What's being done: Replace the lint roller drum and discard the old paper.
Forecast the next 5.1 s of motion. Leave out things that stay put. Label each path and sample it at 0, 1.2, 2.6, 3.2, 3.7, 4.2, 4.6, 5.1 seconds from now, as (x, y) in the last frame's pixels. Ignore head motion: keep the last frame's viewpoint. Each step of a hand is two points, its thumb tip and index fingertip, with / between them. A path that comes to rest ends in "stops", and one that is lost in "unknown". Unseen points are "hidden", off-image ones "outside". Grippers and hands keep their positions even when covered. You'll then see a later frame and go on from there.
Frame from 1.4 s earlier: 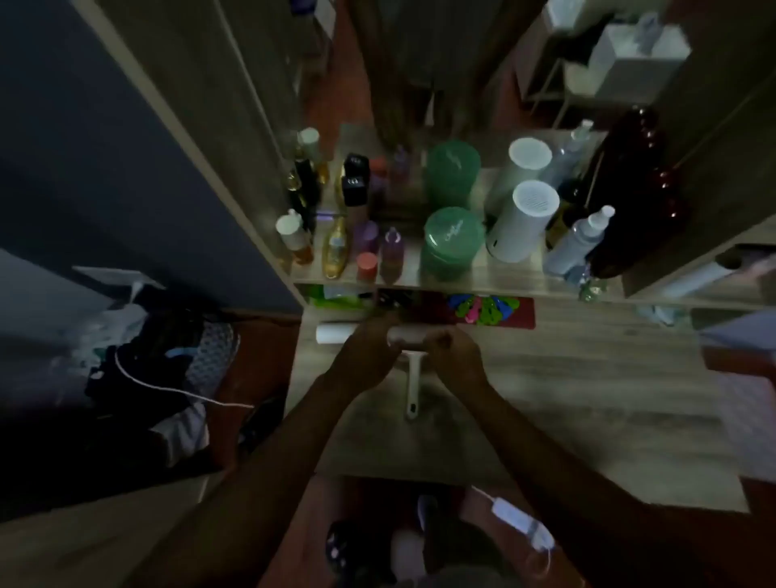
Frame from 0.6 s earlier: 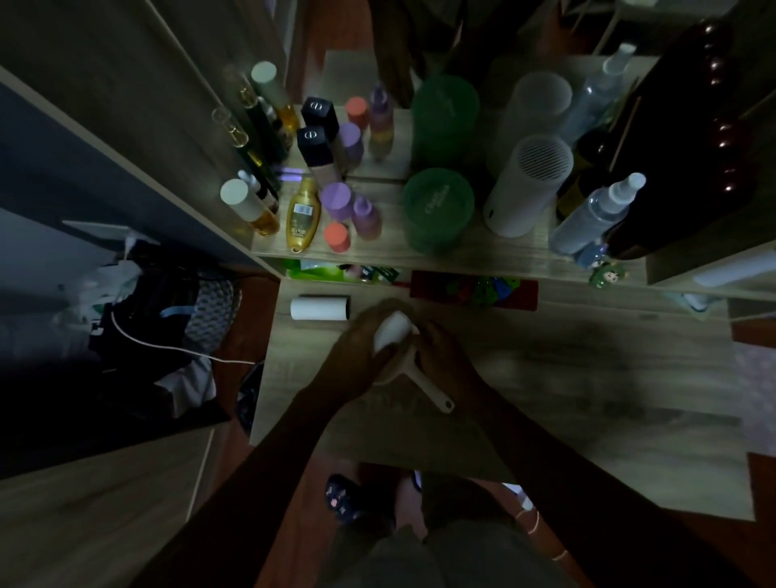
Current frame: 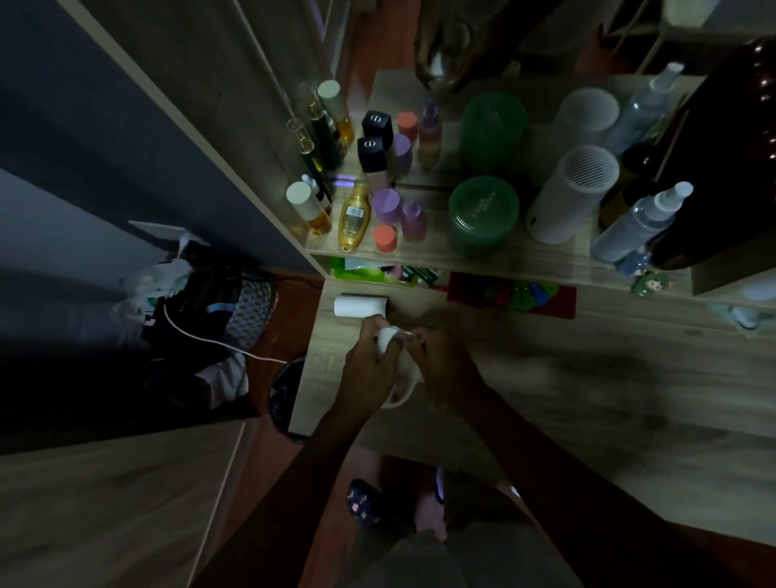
white lint roller handle: (415, 381) (432, 395) (436, 366) stops
white lint roll: (390, 346) (373, 364) (361, 360) (336, 344) (331, 337) (338, 333) (342, 325) (346, 317)
small round white end cap: hidden hidden hidden (362, 363) (362, 349) (370, 344) (373, 338) (377, 333)
left hand: (399, 333)/(391, 323) (373, 335)/(365, 337) (347, 328)/(362, 336) (313, 322)/(317, 326) (307, 320)/(316, 326) (314, 317)/(318, 320) (317, 308)/(320, 312) (323, 300)/(325, 305)
right hand: (406, 331)/(406, 345) (430, 365)/(433, 376) (416, 324)/(409, 319) (393, 329)/(388, 321) (356, 365)/(372, 347) (364, 357)/(380, 345) (364, 352)/(378, 336) (368, 343)/(386, 327)

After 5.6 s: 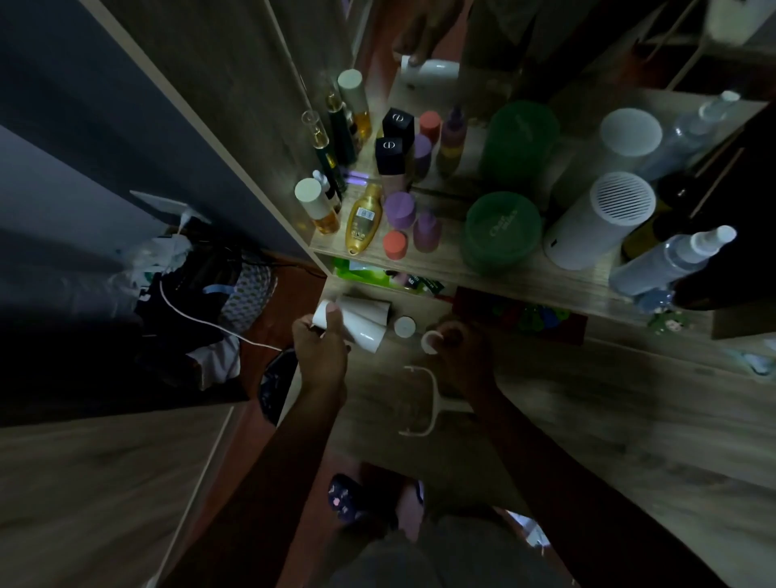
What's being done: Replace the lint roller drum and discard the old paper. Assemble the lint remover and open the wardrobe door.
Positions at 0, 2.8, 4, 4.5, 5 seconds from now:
white lint roll: (366, 309) (366, 309) (363, 348) (351, 396) (352, 409)
small round white end cap: (405, 327) (405, 327) (401, 331) (364, 353) (358, 365)
small round white end cap: (430, 343) (396, 354) hidden hidden hidden
left hand: (332, 303)/(329, 315) (177, 392)/(177, 379) (376, 361)/(357, 334) (359, 384)/(356, 372) (365, 391)/(341, 342)
right hand: (428, 346)/(435, 339) (228, 387)/(237, 373) (403, 343)/(400, 328) (372, 361)/(366, 349) (371, 373)/(362, 365)

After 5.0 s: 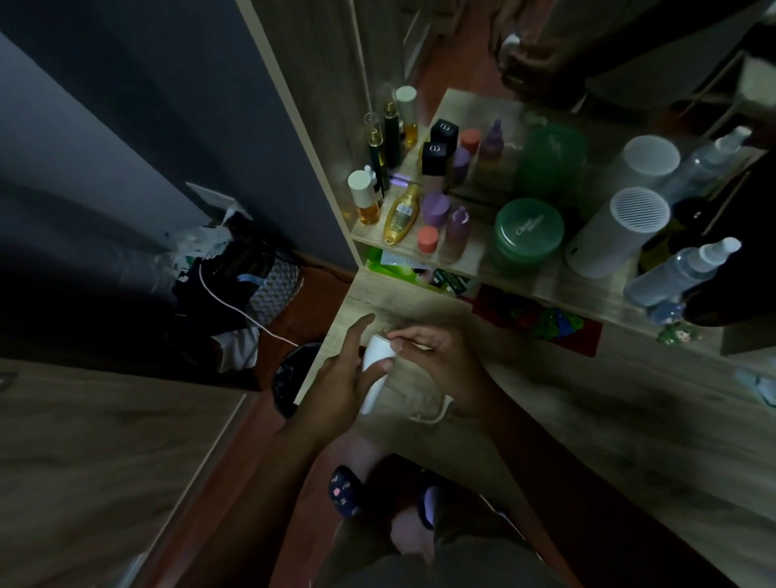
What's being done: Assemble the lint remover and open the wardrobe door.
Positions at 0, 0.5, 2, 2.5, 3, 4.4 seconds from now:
white lint roller handle: (447, 400) (447, 400) (447, 400) (447, 400) (447, 400) (406, 350)
white lint roll: (376, 371) (373, 357) (349, 326) (350, 307) (363, 305) (344, 330)
small round white end cap: (384, 336) (367, 321) (328, 312) (324, 292) (336, 288) (330, 294)
small round white end cap: hidden hidden (406, 327) (381, 323) (390, 318) (358, 368)
left hand: (389, 357)/(373, 312) (381, 334)/(370, 321) (341, 313)/(347, 313) (340, 292)/(339, 293) (355, 290)/(350, 285) (350, 324)/(332, 294)
right hand: (396, 344)/(389, 336) (427, 332)/(417, 312) (415, 329)/(417, 320) (395, 321)/(393, 313) (396, 316)/(403, 312) (403, 319)/(422, 348)

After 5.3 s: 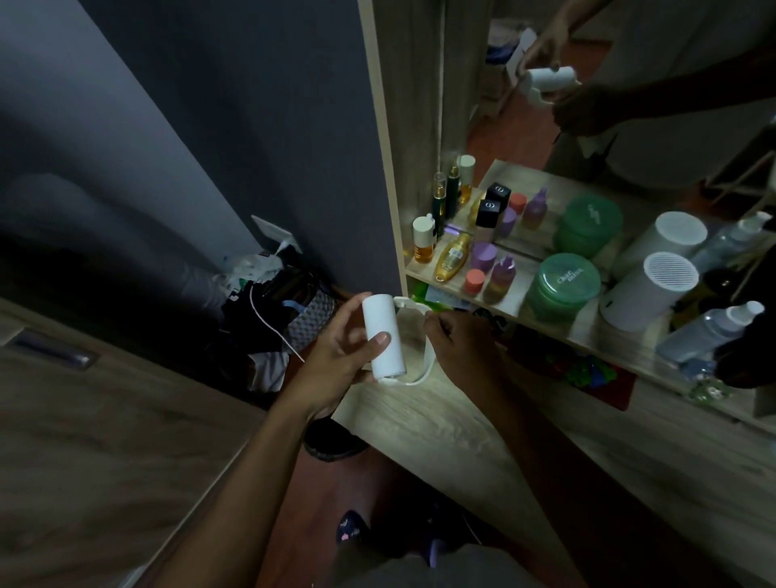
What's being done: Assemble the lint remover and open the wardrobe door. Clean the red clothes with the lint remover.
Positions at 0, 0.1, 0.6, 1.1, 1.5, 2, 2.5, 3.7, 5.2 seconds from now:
white lint roller handle: (429, 344) (427, 344) (416, 345) (412, 357) (364, 337) (118, 332) outside outside outside
white lint roll: (383, 336) (381, 337) (378, 339) (377, 348) (331, 325) (110, 304) outside outside outside
wooden sliding wardrobe door: (97, 443) (97, 443) (97, 443) (97, 443) (97, 443) (97, 443) outside outside outside
left hand: (389, 338)/(376, 298) (387, 338)/(375, 300) (384, 341)/(375, 298) (389, 352)/(368, 291) (339, 326)/(315, 276) (64, 320)/(74, 317) outside/(3, 372) outside outside
right hand: (429, 314)/(438, 342) (426, 312)/(434, 341) (413, 305)/(419, 332) (410, 319)/(418, 341) (362, 304)/(379, 326) (135, 296)/(167, 315) (15, 331)/(35, 343) outside outside

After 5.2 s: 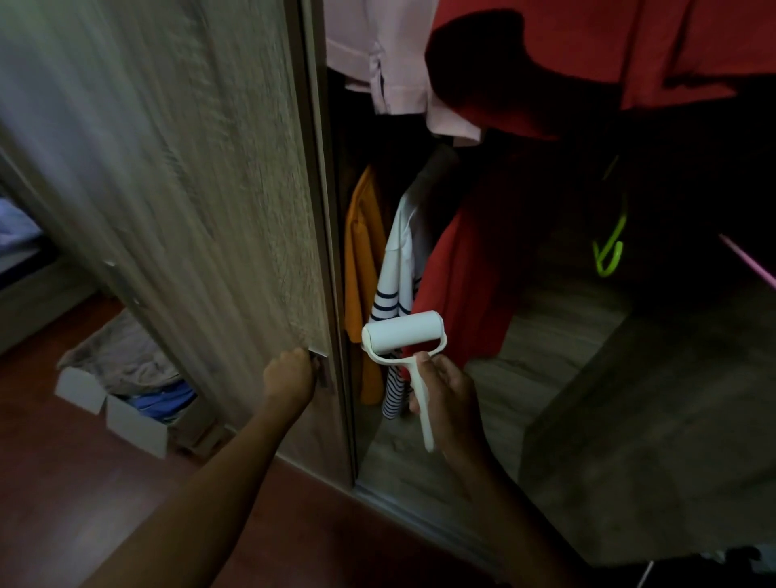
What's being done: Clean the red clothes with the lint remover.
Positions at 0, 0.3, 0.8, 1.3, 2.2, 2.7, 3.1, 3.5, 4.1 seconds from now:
white lint roller handle: (416, 376) (464, 359) (502, 287) (468, 342) (491, 291) (535, 226) (489, 292) (533, 226) (481, 306)
white lint roll: (404, 331) (454, 303) (494, 241) (438, 318) (452, 282) (509, 196) (442, 290) (513, 191) (448, 289)
wooden sliding wardrobe door: (212, 206) (203, 198) (207, 181) stops
red long-sleeved garment: (470, 273) (470, 273) (492, 286) (519, 269) (529, 275) (522, 282) (527, 289) (523, 276) (505, 278)
left hand: (313, 357)/(304, 365) (361, 335)/(348, 349) (442, 299)/(444, 305) (410, 308)/(420, 323) (433, 274)/(443, 293) (429, 278)/(435, 305) (436, 272)/(440, 299) (426, 273)/(436, 305) (415, 275)/(425, 296)
right hand: (423, 354)/(410, 372) (476, 340)/(456, 335) (512, 267)/(491, 273) (479, 324)/(454, 351) (500, 291)/(484, 303) (534, 226)/(530, 228) (503, 284)/(481, 302) (531, 229)/(526, 225) (491, 306)/(474, 319)

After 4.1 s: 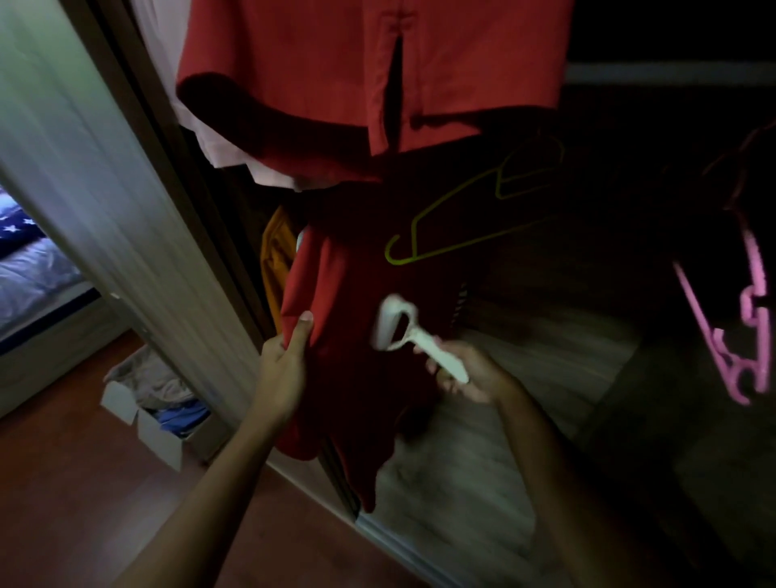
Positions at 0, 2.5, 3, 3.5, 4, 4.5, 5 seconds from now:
white lint roller handle: (423, 339) (396, 426) (396, 430) (430, 311) (380, 366) (452, 271) (441, 282)
white lint roll: (387, 321) (368, 407) (380, 412) (397, 288) (326, 375) (431, 228) (386, 247)
red long-sleeved garment: (364, 321) (347, 325) (341, 319) (351, 319) (356, 318) (363, 338) (359, 341)
left hand: (309, 313)/(333, 332) (288, 332)/(287, 331) (291, 330)/(292, 325) (300, 340)/(298, 343) (313, 319)/(319, 338) (274, 311)/(318, 311) (290, 313)/(338, 334)
right hand: (433, 339)/(415, 353) (400, 427)/(392, 436) (400, 428)/(389, 438) (436, 319)/(424, 322) (389, 362)/(380, 380) (450, 275)/(443, 274) (440, 277)/(423, 283)

